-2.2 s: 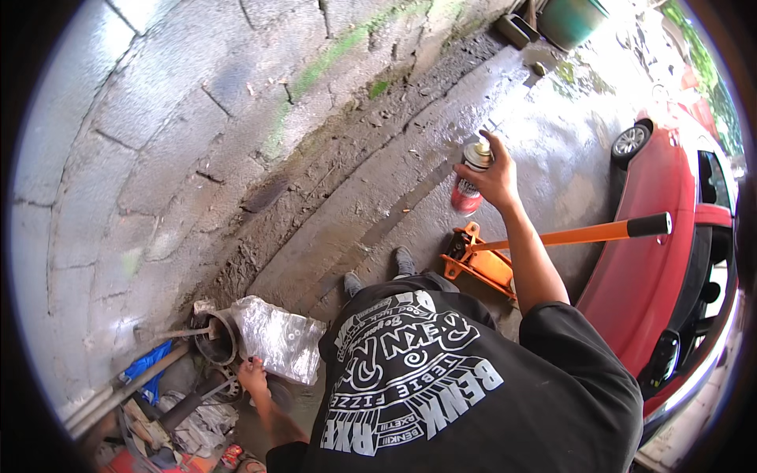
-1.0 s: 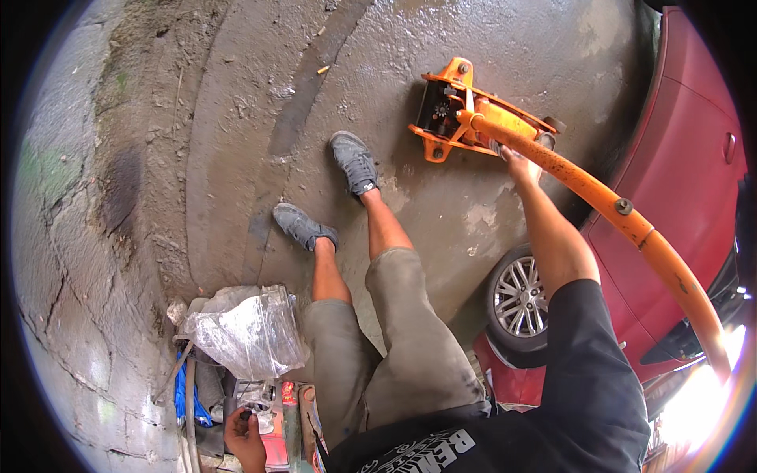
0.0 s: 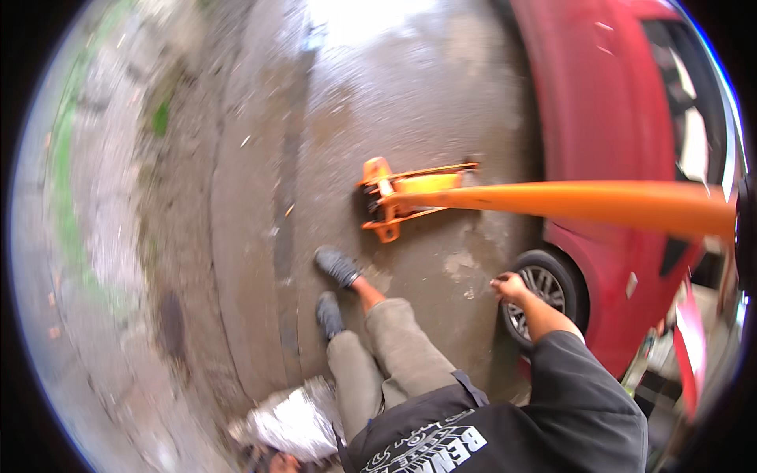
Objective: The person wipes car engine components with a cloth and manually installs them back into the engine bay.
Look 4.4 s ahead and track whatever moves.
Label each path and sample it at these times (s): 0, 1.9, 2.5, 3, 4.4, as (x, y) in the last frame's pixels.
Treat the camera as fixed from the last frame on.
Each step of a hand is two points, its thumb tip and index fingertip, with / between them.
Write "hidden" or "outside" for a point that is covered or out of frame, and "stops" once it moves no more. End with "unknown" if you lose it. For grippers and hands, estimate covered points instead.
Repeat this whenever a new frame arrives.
left hand: (296, 456)/(292, 455) (557, 339)/(554, 334) (560, 382)/(559, 378) (566, 386)/(565, 384) (599, 372)/(599, 370)
right hand: (489, 282)/(496, 275) (477, 441)/(468, 438) (502, 448)/(496, 447) (564, 425)/(561, 423) (598, 410)/(596, 409)

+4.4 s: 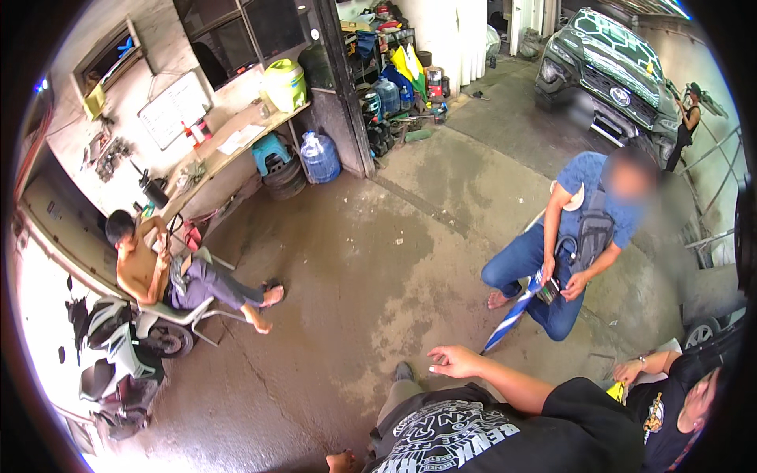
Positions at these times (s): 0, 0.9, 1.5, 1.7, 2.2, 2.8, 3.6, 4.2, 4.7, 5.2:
small dark metal engine part: hidden (354, 223) (365, 127) (381, 79) (398, 35) (401, 32) (400, 35) (400, 34) (402, 33) (443, 47)
left hand: (348, 447)/(346, 448) (353, 218)/(354, 219) (370, 126)/(367, 130) (386, 78)/(382, 78) (399, 35)/(397, 32) (402, 32)/(399, 30) (401, 35)/(397, 33) (402, 34)/(398, 31) (402, 33)/(399, 31) (441, 48)/(441, 45)
right hand: (431, 370)/(429, 355) (448, 146)/(449, 145) (477, 153)/(477, 157) (481, 146)/(480, 151) (474, 85)/(476, 89) (475, 88)/(476, 92) (469, 86)/(470, 89) (463, 83)/(465, 87) (441, 76)/(443, 80) (414, 89)/(415, 92)

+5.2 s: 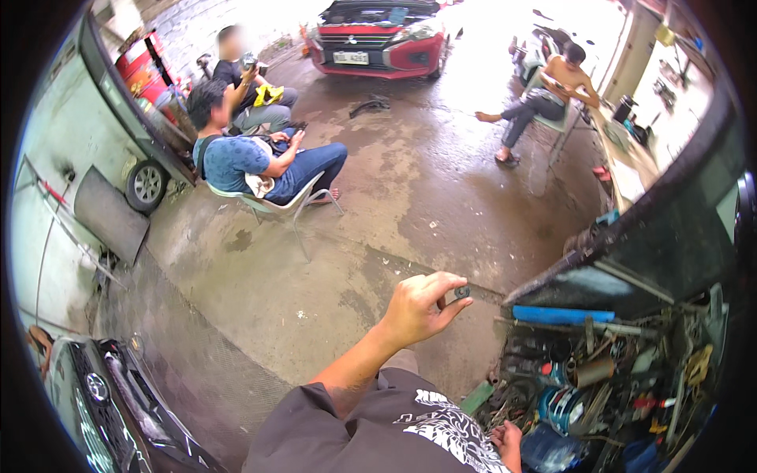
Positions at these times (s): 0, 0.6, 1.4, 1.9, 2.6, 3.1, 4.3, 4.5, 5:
small dark metal engine part: (457, 293) (351, 160) (357, 84) (324, 72) (343, 59) (401, 38) (460, 13) (469, 9) (476, 2)
dark bundle wrapped in clear plastic: (247, 64) (247, 64) (247, 64) (286, 62) (349, 38) (433, 35) (497, 10) (498, 9) (505, 12)
left hand: (463, 303)/(461, 285) (360, 162)/(354, 157) (363, 82)/(359, 82) (329, 69)/(325, 70) (349, 58)/(344, 59) (405, 39)/(403, 39) (463, 14)/(462, 14) (471, 10)/(470, 10) (477, 3)/(477, 2)
right hand: (506, 423)/(502, 423) (482, 254)/(484, 257) (340, 50)/(339, 58) (289, 44)/(291, 56) (363, 31)/(358, 34) (441, 35)/(437, 37) (503, 18)/(502, 19) stops

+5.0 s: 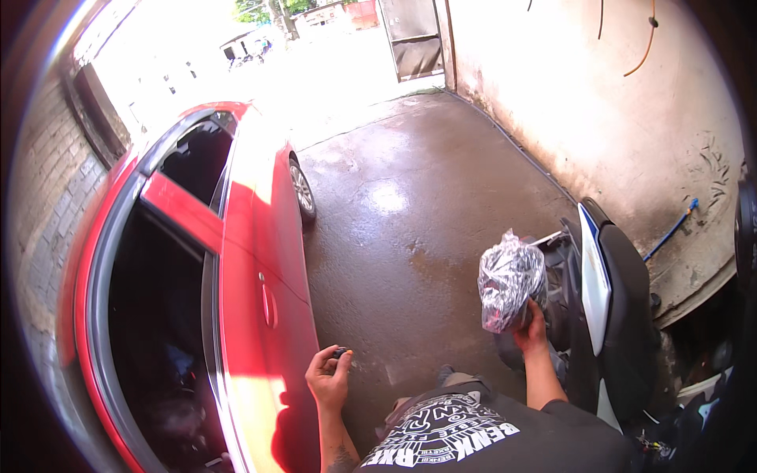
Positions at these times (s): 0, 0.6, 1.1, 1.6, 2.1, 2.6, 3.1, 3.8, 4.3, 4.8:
small dark metal engine part: (337, 355) (348, 162) (500, 116) (600, 143) (681, 235) (702, 293) hidden hidden hidden hidden
dark bundle wrapped in clear plastic: (511, 281) (517, 187) (577, 188) (622, 243) (648, 301) (689, 354) (718, 353) hidden hidden hidden
left hand: (345, 356)/(338, 347) (355, 163)/(349, 161) (503, 114)/(501, 116) (603, 147)/(601, 149) (680, 240)/(679, 241) (702, 296)/(701, 296) unknown
right hand: (530, 300)/(518, 293) (524, 179)/(522, 178) (580, 176)/(581, 175) (624, 221)/(624, 225) (659, 271)/(657, 288) (710, 334)/(706, 342) unknown

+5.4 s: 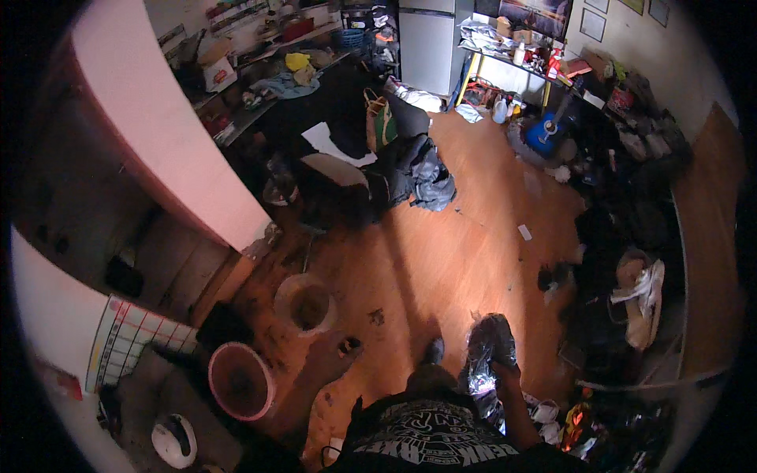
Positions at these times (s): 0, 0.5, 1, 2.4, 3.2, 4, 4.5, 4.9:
small dark metal engine part: (348, 346) (394, 209) (421, 112) (409, 49) (370, 49) (376, 49) stops
dark bundle wrapped in clear plastic: (491, 355) (379, 155) (345, 149) (345, 149) hidden hidden hidden hidden
gray lower refrigerator door: (425, 53) (425, 53) (425, 53) (425, 53) (432, 54) (452, 57) (481, 73) (517, 128)
left hand: (359, 351)/(353, 342) (405, 211)/(397, 207) (428, 114)/(423, 111) (413, 49)/(409, 49) (373, 47)/(370, 49) (378, 48)/(377, 49) stops
right hand: (494, 364)/(496, 353) (401, 127)/(412, 107) (522, 186)/(515, 193) (432, 39)/(433, 34) (408, 20)/(410, 18) (436, 20)/(445, 20) (481, 35)/(489, 33) (431, 41)/(431, 43)

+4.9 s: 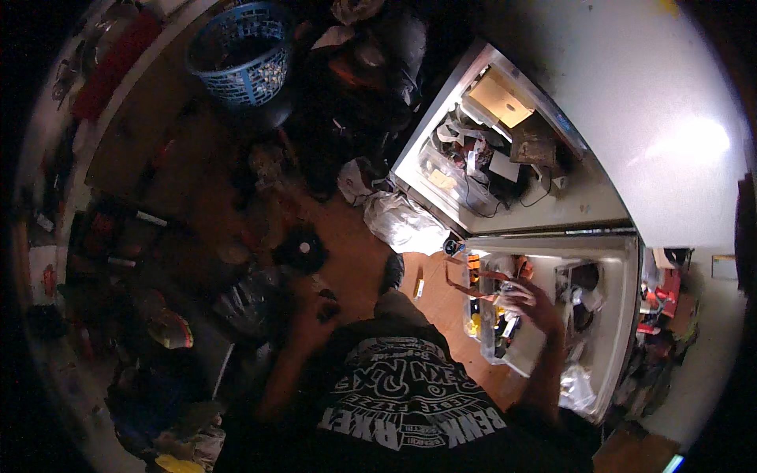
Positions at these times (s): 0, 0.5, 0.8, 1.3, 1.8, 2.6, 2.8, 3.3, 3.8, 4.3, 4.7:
small dark metal engine part: (326, 307) hidden hidden hidden (346, 333) (349, 342) (352, 350) (460, 423) (525, 454) (554, 464) hidden
gray lower refrigerator door: (556, 322) (556, 322) (556, 322) (556, 322) (556, 322) (556, 322) (542, 326) (572, 367) (596, 404) (596, 404) hidden
small red and blue packet: hidden hidden hidden (494, 147) (389, 261) (488, 448) (479, 436) (448, 393) (528, 454) (558, 456) outside
left hand: (340, 317)/(333, 306) (378, 341)/(367, 342) (390, 341)/(379, 341) (399, 335)/(389, 334) (361, 331)/(353, 325) (365, 355)/(365, 335) (367, 357)/(363, 337) (407, 403)/(412, 388) (519, 458)/(528, 456) (563, 461)/(553, 455) outside
right hand: (515, 300)/(511, 281) (482, 155)/(485, 153) (482, 159)/(485, 159) (495, 218)/(490, 220) (401, 247)/(388, 256) (480, 394)/(478, 391) (490, 405)/(493, 402) (456, 402)/(461, 377) (533, 461)/(535, 445) (555, 464)/(555, 462) outside

